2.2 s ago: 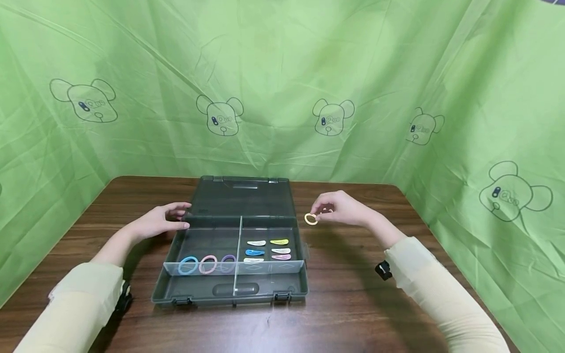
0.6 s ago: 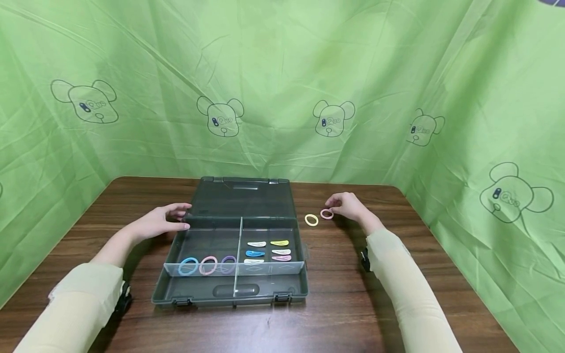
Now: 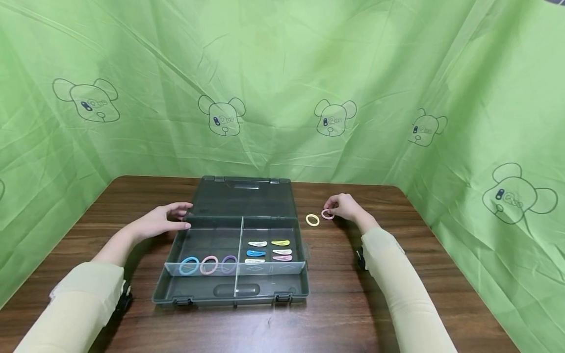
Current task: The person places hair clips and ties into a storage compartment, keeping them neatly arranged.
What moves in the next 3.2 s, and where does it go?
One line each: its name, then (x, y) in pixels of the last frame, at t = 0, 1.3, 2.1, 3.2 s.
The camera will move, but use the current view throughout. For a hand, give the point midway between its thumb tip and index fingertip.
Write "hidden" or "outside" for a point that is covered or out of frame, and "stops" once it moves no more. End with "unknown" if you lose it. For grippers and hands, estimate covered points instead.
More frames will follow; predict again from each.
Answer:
pink hair tie: (328, 214) (328, 217) (321, 208) (297, 192)
right hand: (326, 212) (325, 215) (319, 206) (294, 188)

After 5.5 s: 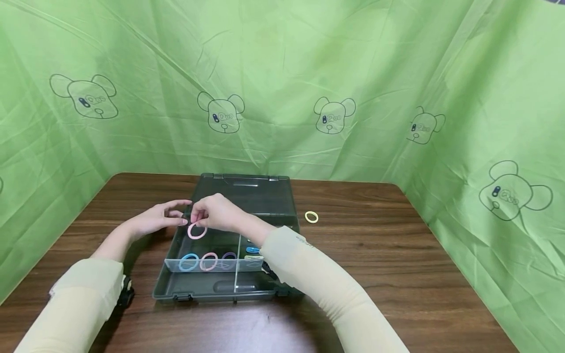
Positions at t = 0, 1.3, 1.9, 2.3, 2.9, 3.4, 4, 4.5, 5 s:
pink hair tie: (197, 230) (195, 246) stops
right hand: (192, 225) (191, 241) (195, 239) (202, 240) (217, 240) (242, 223) (278, 205) (303, 191) (313, 195)

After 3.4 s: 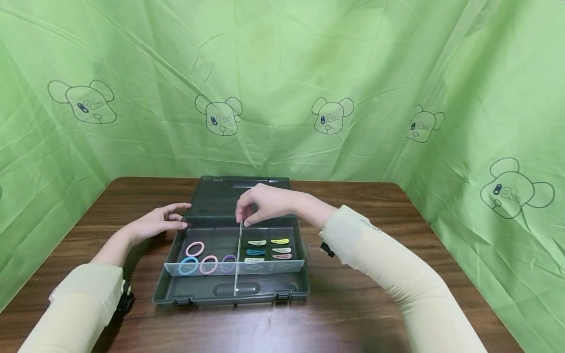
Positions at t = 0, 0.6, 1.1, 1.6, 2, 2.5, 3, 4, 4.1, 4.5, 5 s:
right hand: (240, 225) (276, 207) (301, 192) (312, 196) (312, 203) (311, 211) (310, 215) (308, 217) (307, 216) stops

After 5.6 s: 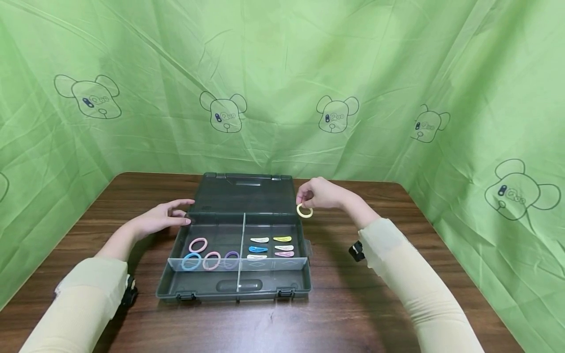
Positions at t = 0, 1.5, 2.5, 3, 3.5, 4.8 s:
yellow hair tie: (305, 210) (252, 208) (220, 229) (217, 238) (217, 244) (218, 244)
right hand: (300, 207) (245, 201) (213, 223) (210, 234) (210, 240) (234, 234)

